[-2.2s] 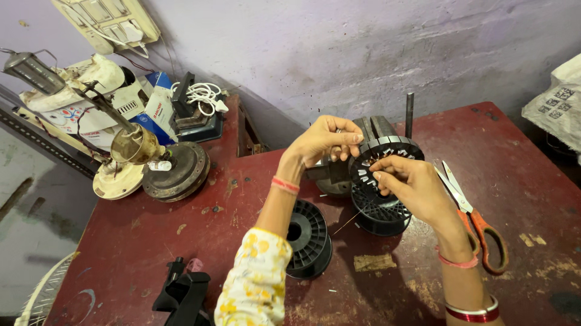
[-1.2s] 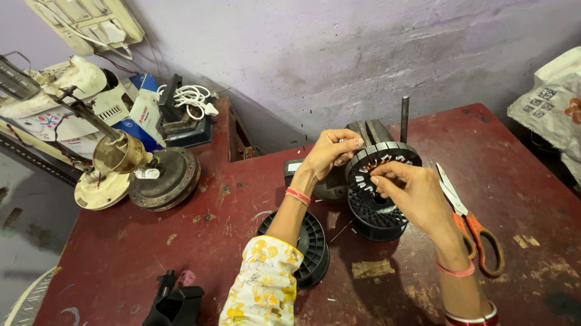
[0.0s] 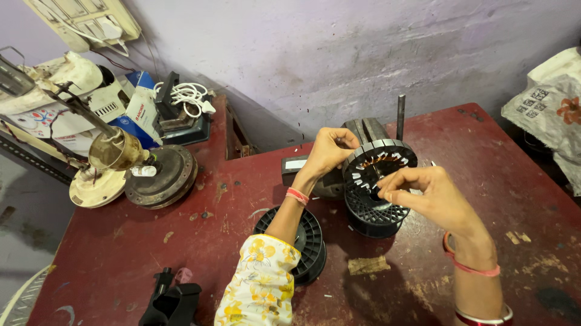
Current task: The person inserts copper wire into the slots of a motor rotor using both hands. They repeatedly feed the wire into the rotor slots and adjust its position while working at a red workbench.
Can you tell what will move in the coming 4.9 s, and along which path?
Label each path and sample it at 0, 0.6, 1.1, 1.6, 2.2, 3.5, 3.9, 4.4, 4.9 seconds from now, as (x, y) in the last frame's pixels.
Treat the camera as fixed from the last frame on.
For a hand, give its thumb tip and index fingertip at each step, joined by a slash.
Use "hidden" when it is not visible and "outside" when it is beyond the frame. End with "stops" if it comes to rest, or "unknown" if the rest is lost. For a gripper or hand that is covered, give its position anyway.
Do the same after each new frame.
black plastic wire spool with radial ribs: (290, 243) (290, 243) (290, 243) (290, 243) (282, 230) (293, 242) (285, 237) stops
thin copper wire: (373, 181) (375, 191) (374, 203) (373, 205) (373, 232) (370, 274) (364, 271) (409, 206) (389, 157)
left hand: (359, 152)/(357, 148) (353, 156)/(359, 150) (354, 158)/(362, 157) (326, 214)/(326, 191) (251, 209)/(247, 225) (264, 222)/(260, 205) (361, 221)/(375, 201) (387, 229)/(380, 218) (385, 146)/(386, 154)
right hand: (389, 197)/(386, 195) (382, 208)/(381, 209) (375, 220)/(373, 215) (370, 234)/(373, 226) (370, 265)/(365, 242) (371, 275)/(370, 265) (368, 284)/(369, 275) (433, 200)/(431, 189) (395, 155)/(377, 137)

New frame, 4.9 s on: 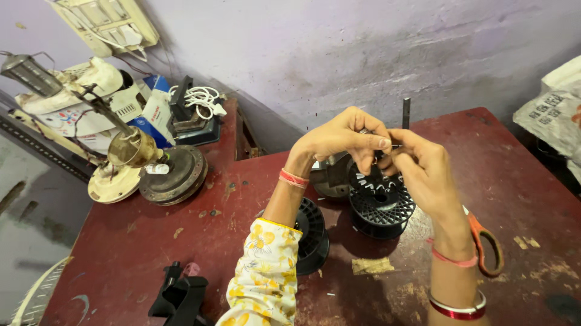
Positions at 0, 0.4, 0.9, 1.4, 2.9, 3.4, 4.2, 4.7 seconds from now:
thin copper wire: (390, 152) (381, 157) (358, 169) (368, 152) (369, 160) (369, 159) (384, 167) (362, 159)
left hand: (386, 142)/(387, 150) (378, 153)/(377, 160) (354, 156)/(360, 161) (349, 140)/(348, 134) (357, 145)/(355, 141) (359, 143)/(356, 141) (353, 150)/(353, 143) (351, 151)/(350, 146)
right hand: (396, 150)/(379, 134) (399, 139)/(387, 127) (366, 178)/(359, 170) (380, 152)/(376, 150) (381, 167)/(384, 163) (378, 164)/(382, 160) (397, 171)/(399, 166) (369, 167)/(372, 155)

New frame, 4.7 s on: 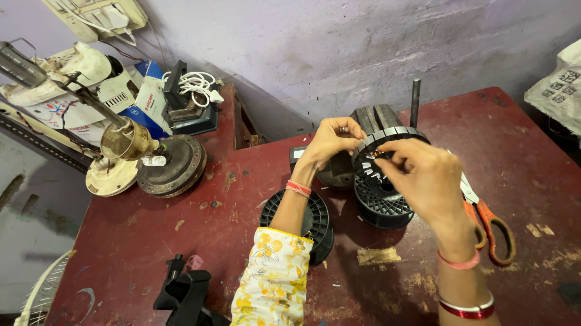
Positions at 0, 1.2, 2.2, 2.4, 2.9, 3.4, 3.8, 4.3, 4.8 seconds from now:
thin copper wire: (371, 152) (371, 154) (385, 163) (387, 166) (393, 180) (394, 183) (392, 189) (395, 189) (400, 198)
left hand: (359, 142)/(358, 138) (364, 139)/(359, 133) (364, 146)/(367, 142) (361, 147)/(368, 142) (366, 141)/(368, 136) (372, 145)/(371, 127) (379, 159)/(380, 139) (375, 160)/(379, 119) (394, 206)/(396, 200)
right hand: (380, 162)/(383, 149) (378, 161)/(379, 157) (395, 170)/(397, 161) (396, 175)/(397, 167) (398, 191)/(402, 185) (399, 195)/(402, 187) (394, 200)/(397, 191) (399, 201)/(402, 192) (406, 195)/(406, 187)

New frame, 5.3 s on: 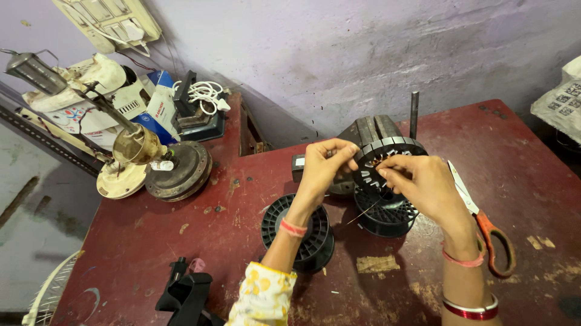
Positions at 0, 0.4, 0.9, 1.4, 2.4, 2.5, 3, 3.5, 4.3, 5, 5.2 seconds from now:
thin copper wire: (369, 167) (369, 167) (372, 163) (381, 170) (384, 179) (383, 178) (374, 181) (373, 190) (376, 193) (380, 196) (374, 201)
left hand: (353, 148)/(358, 150) (357, 139)/(361, 142) (363, 136)/(366, 141) (366, 148)/(368, 146) (368, 144)/(369, 139) (367, 142)/(368, 139) (361, 130)/(363, 136) (370, 160)/(362, 148) (365, 157)/(365, 141) (371, 159)/(367, 144) (369, 159)/(360, 145)
right hand: (383, 171)/(381, 167) (380, 173)/(379, 169) (381, 174)/(382, 167) (393, 177)/(393, 167) (394, 192)/(390, 187) (390, 192)/(387, 189) (380, 196)/(380, 194) (373, 202)/(374, 199) (378, 205)/(377, 202) (379, 210)/(379, 206) (372, 212)/(374, 207)

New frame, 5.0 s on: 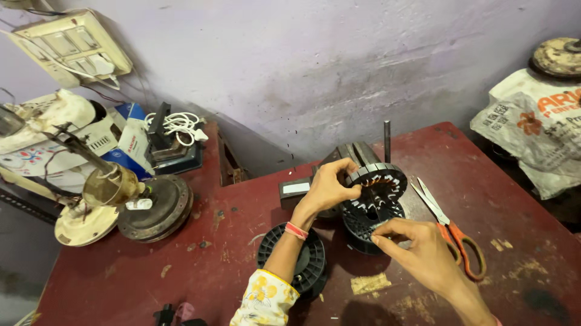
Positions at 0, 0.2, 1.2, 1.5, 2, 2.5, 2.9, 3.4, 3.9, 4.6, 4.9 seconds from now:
black plastic wire spool with radial ribs: (292, 260) (292, 260) (292, 260) (291, 268) (293, 260) (301, 256) (303, 261) (312, 267) stops
thin copper wire: (374, 225) (369, 229) (372, 247) (380, 263) (381, 274) (391, 283) (399, 285) (396, 288) (404, 286) (377, 214) (362, 209)
left hand: (359, 189)/(352, 174) (357, 189)/(347, 176) (321, 218)/(315, 198) (297, 240)/(293, 234) (272, 263)/(253, 245) (276, 238)/(269, 225) (276, 244)/(261, 229) (292, 280)/(285, 260) (375, 229)/(383, 217) (373, 224)/(372, 217) (354, 200)/(355, 198)
right hand: (376, 238)/(374, 234) (370, 240)/(370, 236) (375, 259)/(376, 251) (384, 272)/(388, 261) (386, 281)/(385, 265) (396, 287)/(398, 277) (402, 286)/(405, 274) (401, 292)/(402, 280) (411, 291)/(414, 279) (385, 218)/(383, 196) (372, 216)/(371, 195)

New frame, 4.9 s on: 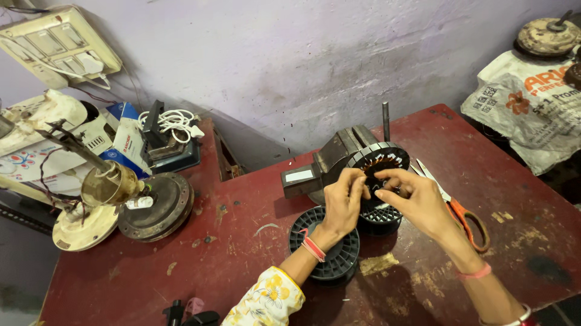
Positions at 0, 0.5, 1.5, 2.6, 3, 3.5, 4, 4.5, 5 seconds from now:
thin copper wire: (370, 187) (361, 186) (363, 173) (375, 174) (395, 167) (410, 169) (410, 171) (400, 180) (388, 189)
left hand: (363, 178)/(364, 177) (355, 171)/(354, 168) (350, 153)/(350, 146) (365, 153)/(367, 144) (363, 157)/(371, 145) (369, 161)/(370, 153) (370, 160)/(370, 151) (369, 163)/(372, 154) (371, 160)/(376, 156)
right hand: (381, 194)/(378, 174) (371, 190)/(369, 184) (375, 180)/(375, 174) (382, 184)/(384, 175) (413, 171)/(407, 169) (439, 168)/(430, 174) (430, 172)/(424, 179) (411, 183)/(405, 189) (394, 197)/(392, 204)

